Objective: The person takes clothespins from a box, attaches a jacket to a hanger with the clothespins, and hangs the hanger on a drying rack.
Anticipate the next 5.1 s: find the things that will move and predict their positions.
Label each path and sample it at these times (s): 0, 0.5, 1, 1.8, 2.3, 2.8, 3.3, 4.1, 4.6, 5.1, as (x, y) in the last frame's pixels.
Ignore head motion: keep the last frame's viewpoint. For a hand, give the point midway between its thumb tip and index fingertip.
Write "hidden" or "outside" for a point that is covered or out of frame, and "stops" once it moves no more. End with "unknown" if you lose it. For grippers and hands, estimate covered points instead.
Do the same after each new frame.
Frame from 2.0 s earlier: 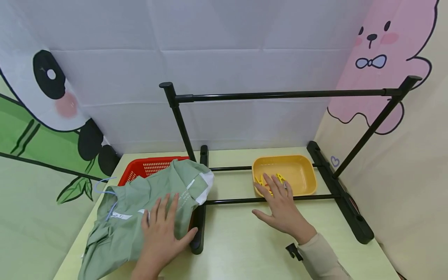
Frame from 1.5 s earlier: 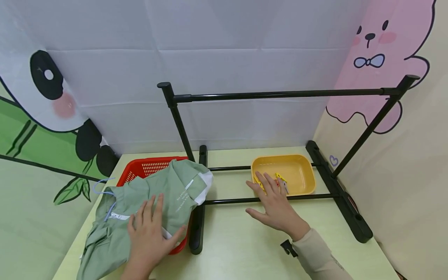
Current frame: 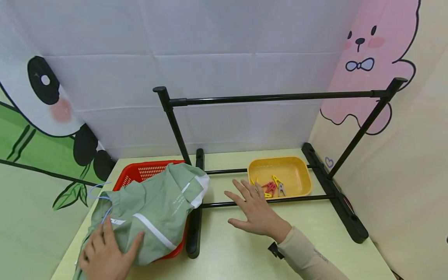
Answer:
left hand: (119, 223) (106, 227) (103, 231) (107, 234) (111, 235) (111, 233) (111, 233) (105, 233) (101, 234) (100, 234)

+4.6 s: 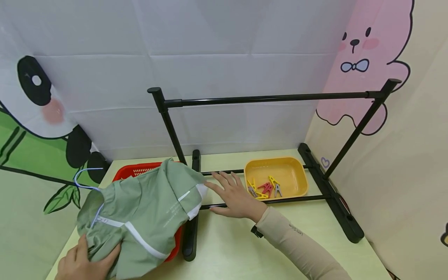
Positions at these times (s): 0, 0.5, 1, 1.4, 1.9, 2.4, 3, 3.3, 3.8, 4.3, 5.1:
green jacket on blue hanger: (138, 216) (138, 215) (137, 215) (140, 214) (150, 212) (157, 215) (162, 217) (164, 218) (168, 219) (170, 218) (174, 219)
left hand: (94, 238) (93, 238) (89, 242) (89, 244) (100, 236) (109, 235) (116, 234) (119, 233) (126, 231) (129, 228) (136, 220)
right hand: (202, 195) (202, 192) (201, 189) (200, 188) (202, 184) (205, 181) (205, 182) (206, 182) (207, 181) (210, 181) (216, 182)

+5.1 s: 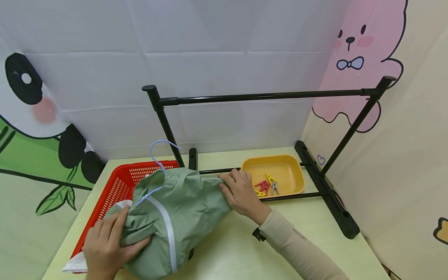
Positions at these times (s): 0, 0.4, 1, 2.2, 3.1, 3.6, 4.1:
left hand: (132, 220) (133, 219) (132, 220) (129, 217) (129, 212) (130, 212) (129, 208)
right hand: (213, 180) (216, 181) (217, 180) (222, 178) (226, 178) stops

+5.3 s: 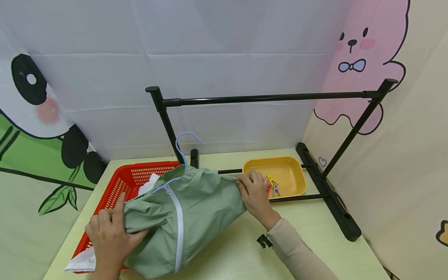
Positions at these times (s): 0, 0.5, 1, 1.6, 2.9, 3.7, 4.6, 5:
right hand: (229, 181) (230, 181) (231, 182) (235, 182) (247, 179) (251, 177) (257, 176) (258, 176)

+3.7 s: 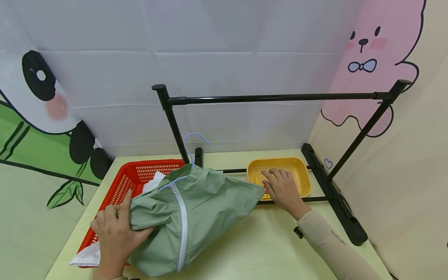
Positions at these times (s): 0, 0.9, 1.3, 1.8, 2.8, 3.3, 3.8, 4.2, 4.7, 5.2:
right hand: (256, 177) (262, 176) (263, 177) (266, 179) (270, 180) stops

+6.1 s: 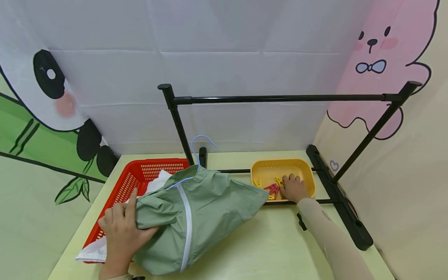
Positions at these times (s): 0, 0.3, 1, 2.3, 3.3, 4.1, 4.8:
yellow clothespin: (279, 182) (280, 182) (282, 181) (281, 174) (278, 172) (275, 171) (269, 169)
right hand: (275, 183) (276, 184) (278, 183) (276, 176) (272, 173) (270, 173) (264, 170)

